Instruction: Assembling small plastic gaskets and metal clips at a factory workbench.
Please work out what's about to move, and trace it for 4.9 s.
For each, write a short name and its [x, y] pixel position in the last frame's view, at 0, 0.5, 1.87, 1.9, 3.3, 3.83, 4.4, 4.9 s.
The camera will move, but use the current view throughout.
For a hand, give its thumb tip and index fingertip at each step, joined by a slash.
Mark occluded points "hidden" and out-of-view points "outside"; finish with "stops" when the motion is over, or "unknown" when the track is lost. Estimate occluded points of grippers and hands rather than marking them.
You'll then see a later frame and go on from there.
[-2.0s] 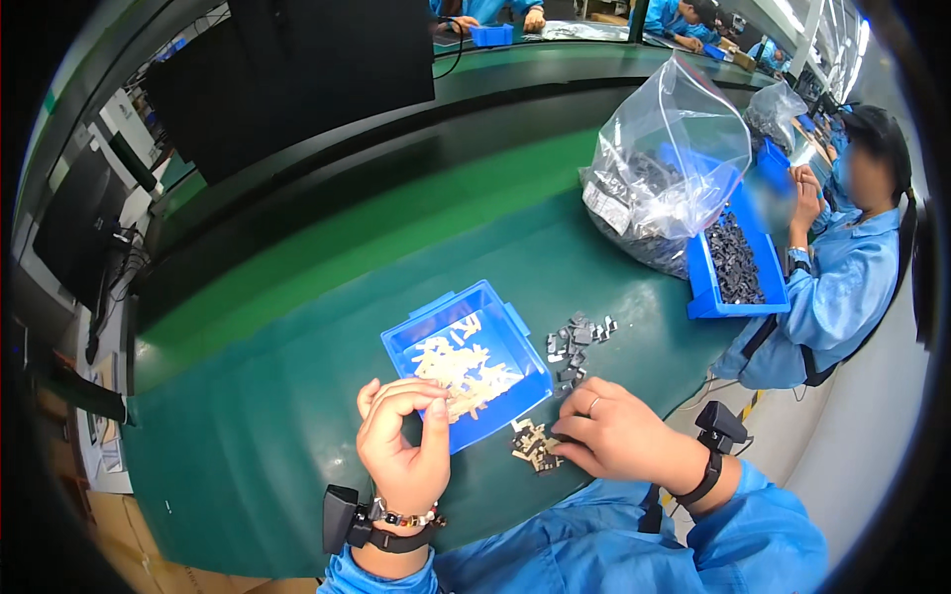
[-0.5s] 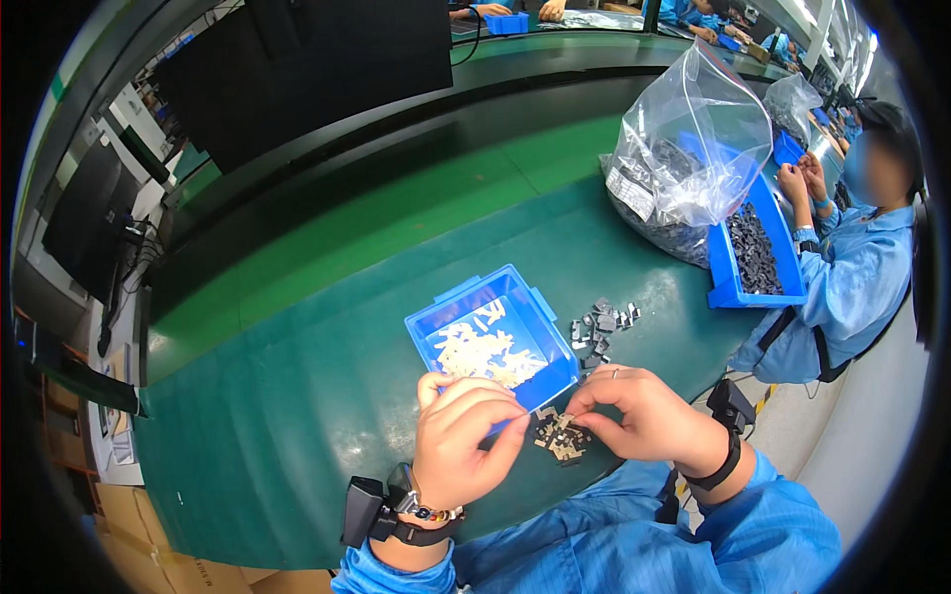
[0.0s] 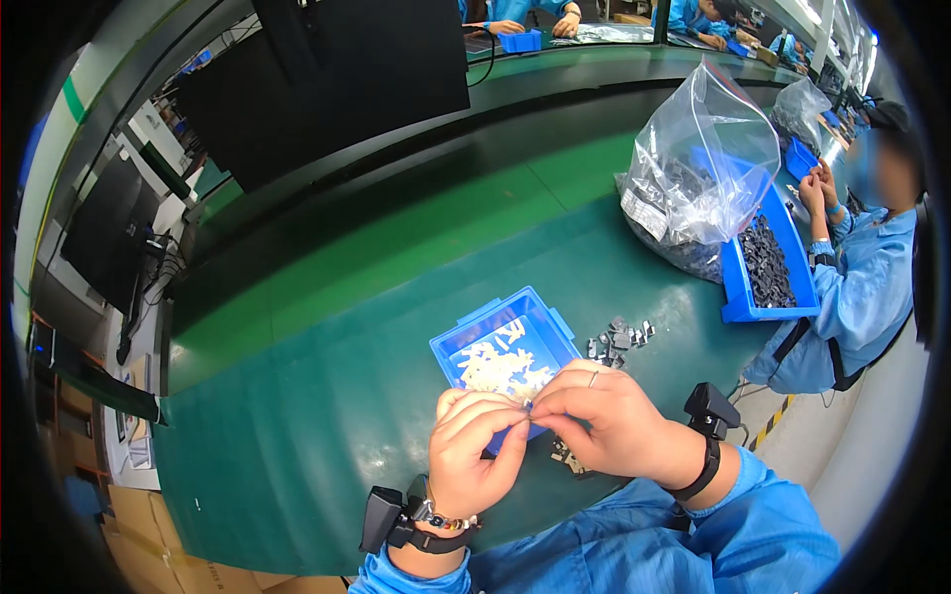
small black gasket with tan backing: [529, 407] [521, 403] [516, 406] [516, 406] [524, 409] [557, 383] [541, 379] [553, 367]
left hand: [523, 421]/[522, 417] [513, 411]/[516, 412] [500, 403]/[505, 405] [500, 403]/[506, 403] [508, 412]/[511, 415] [518, 391]/[520, 385] [531, 384]/[535, 388] [534, 390]/[541, 381]
right hand: [543, 421]/[536, 414] [542, 416]/[529, 406] [553, 388]/[543, 377] [550, 391]/[540, 380] [544, 416]/[541, 412] [573, 382]/[574, 383] [555, 403]/[550, 394] [562, 371]/[575, 357]

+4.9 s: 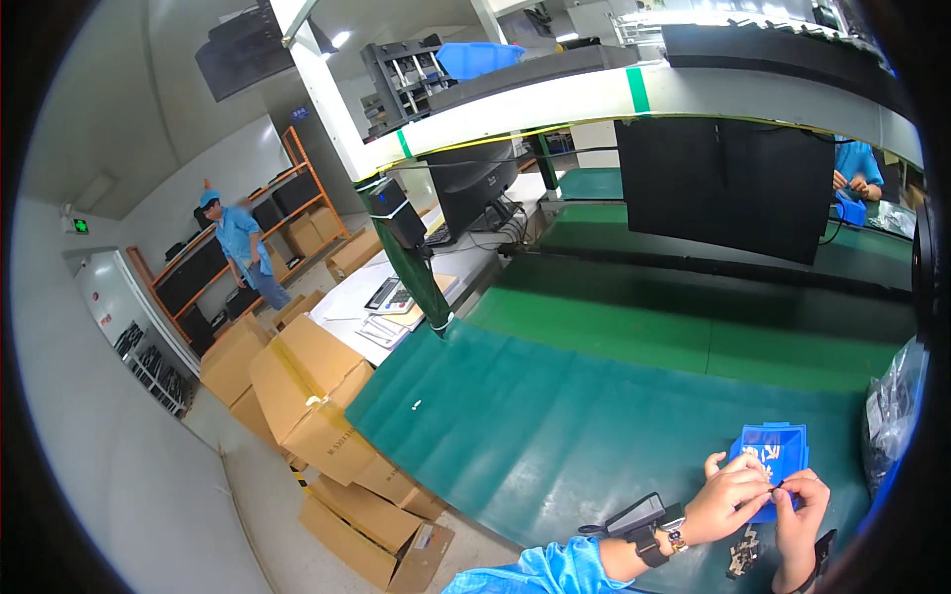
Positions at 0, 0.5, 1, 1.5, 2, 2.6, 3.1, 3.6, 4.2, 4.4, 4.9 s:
small black gasket with tan backing: [776, 489] [800, 488] [821, 486] [839, 483] [791, 475] [763, 498] [757, 503] [756, 502] hidden hidden hidden
dark gray metal clip: hidden hidden hidden hidden [765, 506] [753, 497] [752, 501] [750, 504] [749, 517] [746, 521] [726, 541]
left hand: [759, 496]/[764, 494] [746, 520]/[752, 512] [739, 501]/[743, 496] [740, 501]/[743, 498] [748, 525]/[759, 504] [743, 506]/[753, 489] [740, 509]/[751, 495] [740, 509]/[751, 495] [740, 525]/[748, 511] [745, 526]/[740, 516] [717, 554]/[709, 534]
right hand: [776, 496]/[789, 490] [754, 512]/[764, 501] [803, 508]/[811, 496] [821, 505]/[838, 484] [780, 500]/[788, 478] [756, 506]/[760, 502] [756, 510]/[757, 506] [756, 509]/[756, 507] [761, 515]/[769, 506] [751, 528]/[757, 514] [724, 552]/[727, 535]

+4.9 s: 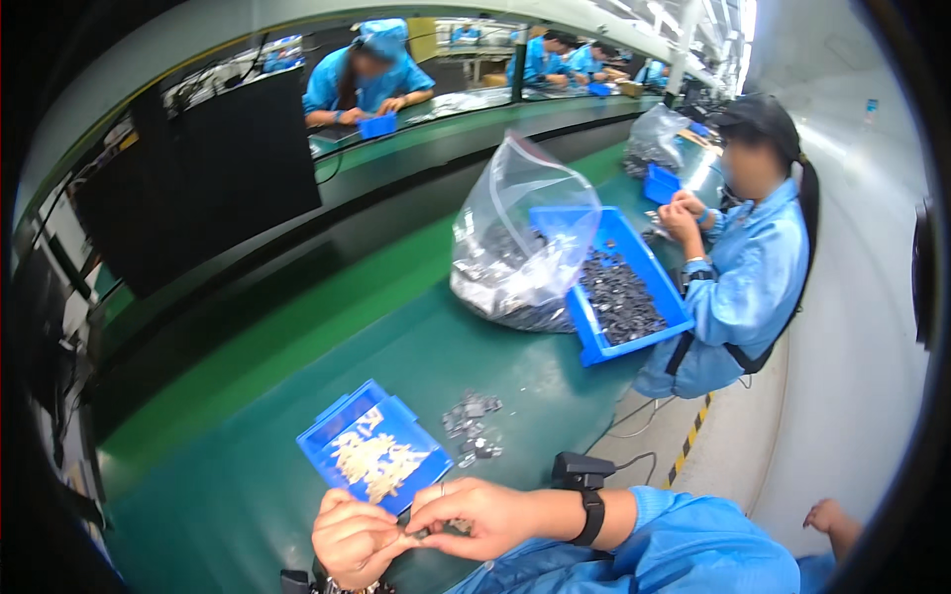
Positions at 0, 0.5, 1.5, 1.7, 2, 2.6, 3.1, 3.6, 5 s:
small black gasket with tan backing: hidden hidden hidden hidden [475, 495] [396, 493] [390, 483] [398, 485] [397, 473]
left hand: [426, 545]/[392, 541] [440, 549]/[395, 530] [382, 499]/[377, 521] [386, 500]/[381, 521] [391, 497]/[382, 518] [403, 494]/[393, 486] [394, 493]/[392, 492] [404, 499]/[400, 497] [389, 487]/[387, 488]
right hand: [429, 542]/[406, 533] [640, 306]/[638, 290] [479, 512]/[470, 497] [483, 506]/[480, 498] [483, 493]/[477, 489] [416, 489]/[398, 485] [409, 492]/[395, 486] [420, 488]/[404, 485] [424, 457]/[414, 455]

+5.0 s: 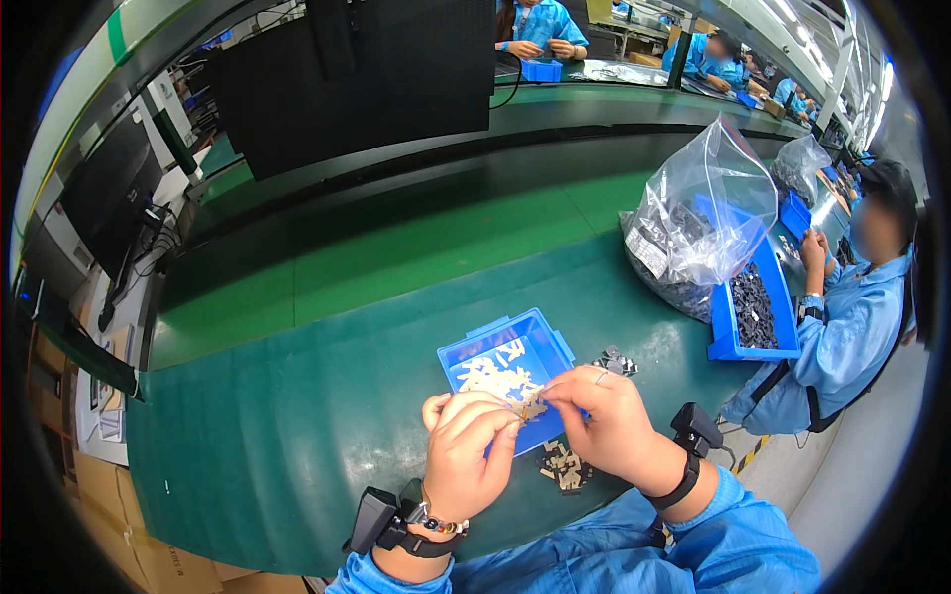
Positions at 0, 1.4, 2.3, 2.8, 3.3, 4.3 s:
small black gasket with tan backing: [526, 411] [523, 423] [524, 418] [560, 422] [634, 332] [543, 404]
dark gray metal clip: hidden hidden hidden hidden [630, 372] [523, 422]
left hand: [514, 425]/[512, 425] [510, 421]/[513, 424] [506, 433]/[522, 416] [497, 429]/[514, 416] [489, 430]/[505, 418] [520, 433]/[511, 421]
right hand: [557, 402]/[551, 397] [533, 427]/[522, 423] [536, 434]/[533, 423] [560, 425]/[562, 420] [636, 383]/[640, 335] [541, 426]/[539, 394]

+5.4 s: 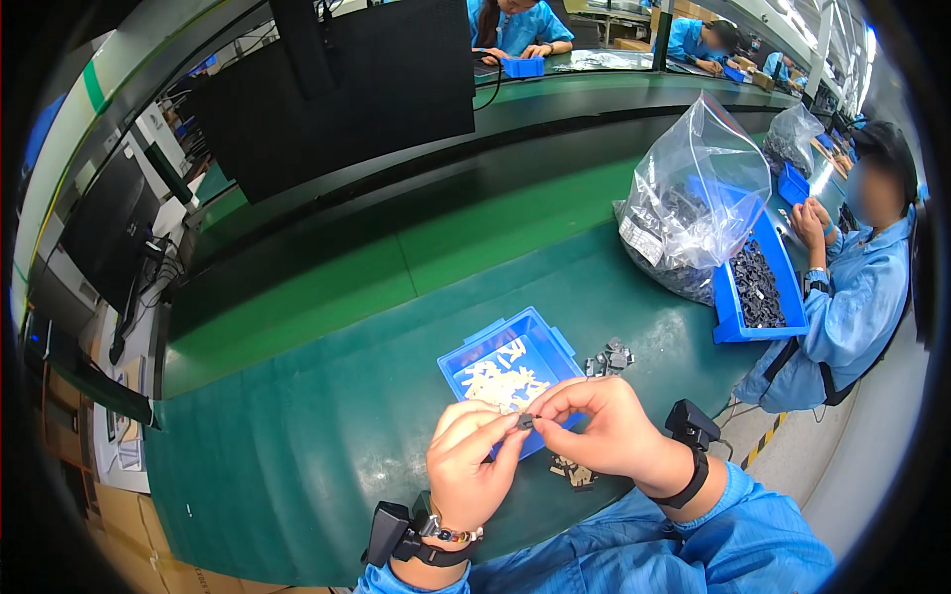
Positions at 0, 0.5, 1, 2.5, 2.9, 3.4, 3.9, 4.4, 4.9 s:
dark gray metal clip: [525, 422] [525, 426] [535, 442] hidden hidden hidden hidden hidden hidden
small black gasket with tan backing: hidden hidden hidden hidden hidden hidden [577, 448] [528, 427] [527, 426]
left hand: [521, 431]/[514, 416] [525, 436]/[518, 419] [538, 446]/[526, 431] [521, 449]/[501, 461] [509, 432]/[498, 450] [520, 437]/[506, 452] [532, 445]/[520, 447] [527, 437]/[524, 436] [516, 431]/[514, 432]
right hand: [536, 429]/[534, 421] [535, 430]/[538, 423] [545, 436]/[540, 409] [729, 330]/[724, 313] [589, 466]/[582, 454] [590, 460]/[589, 442] [590, 448]/[584, 442] [540, 432]/[535, 424] [573, 454]/[565, 444]

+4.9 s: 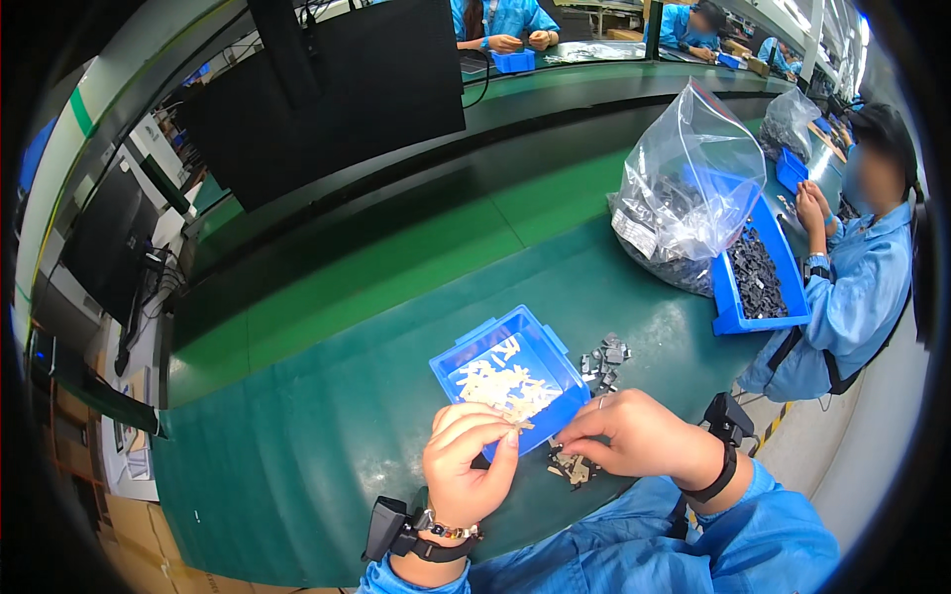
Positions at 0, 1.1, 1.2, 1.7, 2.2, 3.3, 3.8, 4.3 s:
small black gasket with tan backing: [522, 425] [516, 420] [516, 420] [516, 421] [515, 417] [518, 424] [532, 408] [528, 422]
right hand: [570, 452]/[562, 442] [540, 435]/[521, 421] [537, 431]/[522, 418] [532, 424]/[524, 418] [527, 426]/[521, 423] [533, 434]/[527, 432] [547, 418]/[541, 416] [558, 432]/[545, 422]

